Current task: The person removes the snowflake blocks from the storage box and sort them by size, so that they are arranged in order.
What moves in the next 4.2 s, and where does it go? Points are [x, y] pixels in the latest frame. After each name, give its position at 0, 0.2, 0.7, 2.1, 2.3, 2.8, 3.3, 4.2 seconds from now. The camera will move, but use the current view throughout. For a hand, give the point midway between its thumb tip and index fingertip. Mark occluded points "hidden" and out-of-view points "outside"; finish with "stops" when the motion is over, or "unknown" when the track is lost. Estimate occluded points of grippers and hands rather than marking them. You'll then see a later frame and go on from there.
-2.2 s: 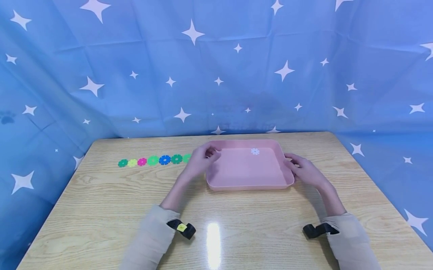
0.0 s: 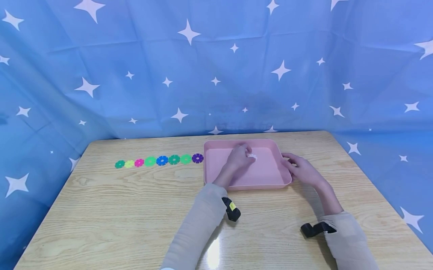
white snowflake block: [252, 156] [252, 157] [248, 155] [193, 148] [182, 149] [151, 151] [118, 157] [110, 164]
left hand: [259, 156] [259, 158] [254, 154] [198, 146] [187, 146] [155, 149] [121, 154] [112, 162]

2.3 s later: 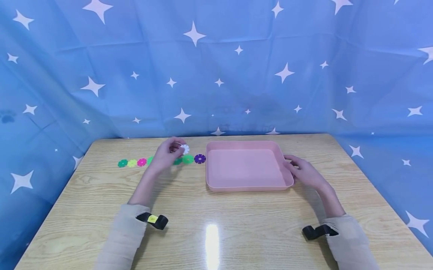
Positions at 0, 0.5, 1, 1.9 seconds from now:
white snowflake block: [185, 149] [154, 151] [121, 156] [113, 163]
left hand: [190, 147] [158, 148] [125, 154] [115, 161]

